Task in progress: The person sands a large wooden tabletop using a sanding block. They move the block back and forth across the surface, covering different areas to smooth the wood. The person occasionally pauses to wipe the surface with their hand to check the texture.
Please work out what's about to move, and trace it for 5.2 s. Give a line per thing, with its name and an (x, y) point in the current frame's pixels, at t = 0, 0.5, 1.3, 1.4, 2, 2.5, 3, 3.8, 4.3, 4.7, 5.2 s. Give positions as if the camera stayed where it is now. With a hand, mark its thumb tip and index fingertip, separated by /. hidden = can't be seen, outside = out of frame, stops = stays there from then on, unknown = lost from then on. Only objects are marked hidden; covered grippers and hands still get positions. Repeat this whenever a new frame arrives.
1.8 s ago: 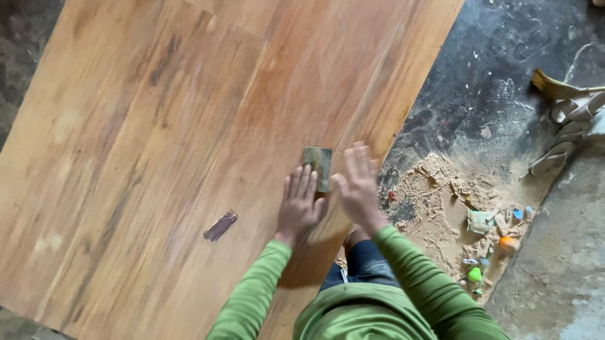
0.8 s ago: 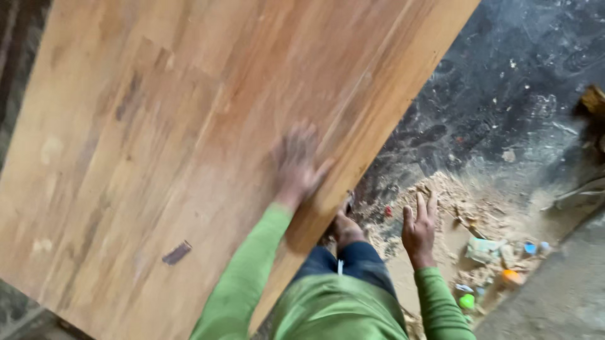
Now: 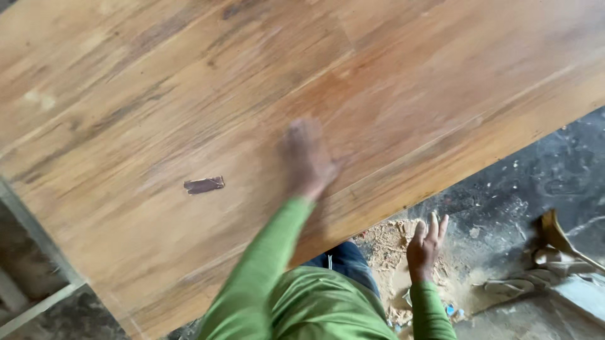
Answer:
creased green sandpaper sheet: hidden (295, 149) (304, 141) (313, 134) (375, 80) (337, 103) (254, 147) (333, 114) (313, 135) (379, 86) (416, 96)
left hand: (347, 160)/(312, 128) (304, 157)/(279, 130) (200, 142)/(164, 138) (196, 142)/(160, 140) (199, 139)/(161, 138) (203, 140)/(161, 138) (204, 138)/(165, 134) (202, 144)/(165, 140) (200, 140)/(164, 136) (204, 137)/(165, 133) (384, 68)/(372, 32)
right hand: (423, 220)/(435, 209) (342, 191)/(349, 165) (289, 181)/(297, 139) (335, 132)/(344, 95) (326, 98)/(373, 59) (317, 120)/(327, 88) (230, 195)/(241, 149) (293, 137)/(321, 100) (280, 167)/(314, 124) (327, 120)/(377, 87) (374, 136)/(413, 101)

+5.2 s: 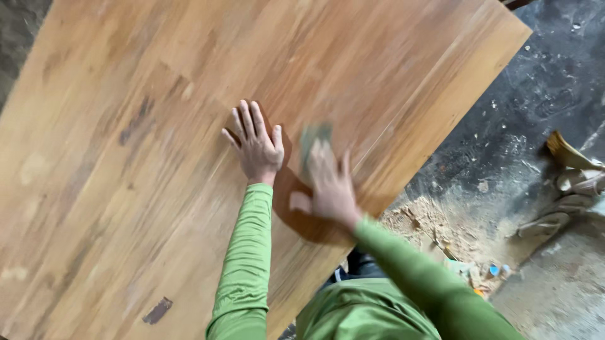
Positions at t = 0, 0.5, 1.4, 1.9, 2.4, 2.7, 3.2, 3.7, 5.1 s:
creased green sandpaper sheet: (316, 144) (341, 120) (392, 94) (398, 74) outside outside (438, 32) (467, 45) (486, 48)
right hand: (293, 197)/(315, 150) (312, 172)/(336, 123) (354, 130)/(396, 86) (362, 115)/(401, 72) outside (453, 13)/outside (427, 66)/(433, 23) (449, 76)/(467, 37) (463, 56)/(486, 38)

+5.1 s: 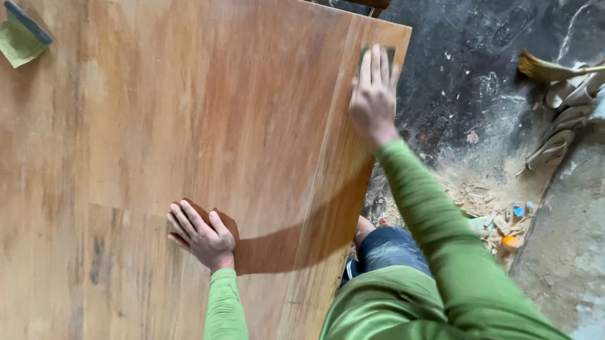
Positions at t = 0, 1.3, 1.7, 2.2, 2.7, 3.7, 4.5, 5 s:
creased green sandpaper sheet: (375, 62) (399, 24) (407, 22) (399, 49) (389, 49) (375, 79) (297, 202) (272, 215)
right hand: (357, 79)/(371, 53) (375, 49)/(395, 20) (384, 45)/(404, 18) (380, 65)/(400, 36) (372, 70)/(389, 42) (352, 101)/(372, 71) (289, 237)/(289, 201) (267, 249)/(257, 210)

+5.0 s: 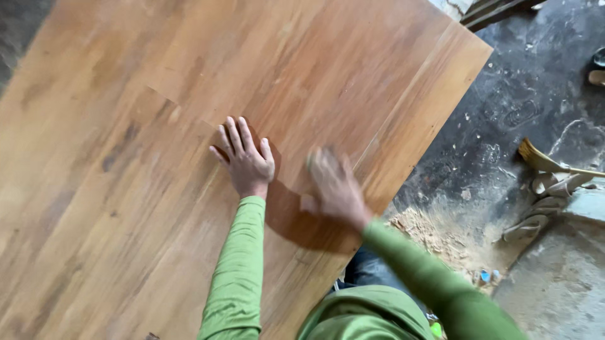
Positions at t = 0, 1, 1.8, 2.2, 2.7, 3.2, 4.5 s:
creased green sandpaper sheet: (323, 164) hidden hidden hidden outside (166, 10) (175, 26)
left hand: (266, 139)/(239, 118) (265, 135)/(239, 115) (190, 103)/(149, 101) (193, 107)/(153, 105) (191, 106)/(152, 103) (193, 108)/(155, 106) (209, 104)/(190, 101)
right hand: (302, 197)/(312, 154) (271, 69)/(263, 25) (187, 38)/outside (199, 5)/outside (172, 53)/outside (182, 49)/outside (257, 31)/(254, 29)

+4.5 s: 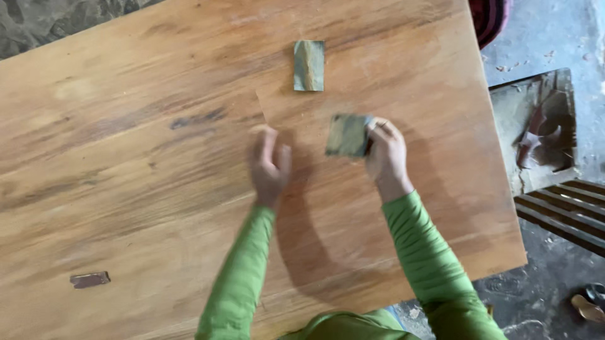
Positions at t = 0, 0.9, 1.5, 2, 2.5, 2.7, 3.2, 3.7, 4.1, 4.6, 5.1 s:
creased green sandpaper sheet: (309, 65) (309, 65) (309, 65) (309, 65) (309, 65) (309, 65) (309, 65) (279, 79) (210, 125) stops
folded green sandpaper piece: (349, 136) (390, 133) (356, 165) (370, 140) (396, 99) (342, 126) (319, 121) (305, 124) (366, 63) (374, 61) (445, 29)
left hand: (291, 147)/(278, 133) (286, 163)/(277, 151) (274, 161)/(266, 145) stops
right hand: (369, 124)/(368, 121) (389, 148)/(396, 132) (335, 185)/(364, 151) (361, 160)/(372, 132) (367, 117)/(404, 88) (328, 149)/(350, 117) (322, 130)/(326, 105) (304, 128)/(318, 96) (340, 83)/(377, 52) (341, 75)/(389, 40) (393, 33)/(449, 12)

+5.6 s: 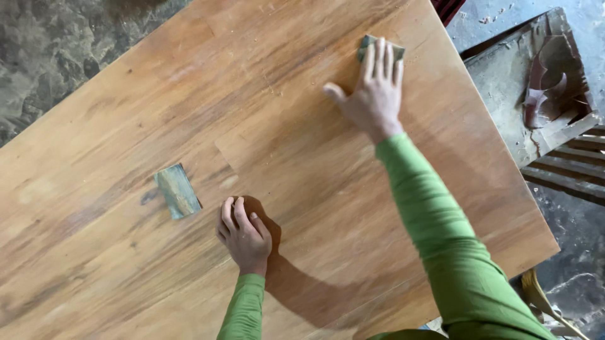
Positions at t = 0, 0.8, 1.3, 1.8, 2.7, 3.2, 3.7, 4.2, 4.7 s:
folded green sandpaper piece: (381, 50) (403, 6) (344, 129) (332, 153) (340, 80) (500, 177) (320, 158) (333, 105) (346, 48)
left hand: (253, 214)/(239, 197) (252, 214)/(238, 199) (259, 220)/(246, 209) (367, 207)/(339, 181) (377, 105)/(357, 66) (383, 188)/(379, 155) (371, 189)/(349, 152) (388, 96)/(373, 52) (389, 85)/(362, 33)
right hand: (325, 83)/(376, 39) (341, 35)/outside (302, 182)/(337, 132) (434, 144)/(464, 126) (438, 140)/(478, 119) (532, 195)/(582, 193) (439, 142)/(478, 123) (438, 138)/(478, 117) (437, 143)/(477, 120)

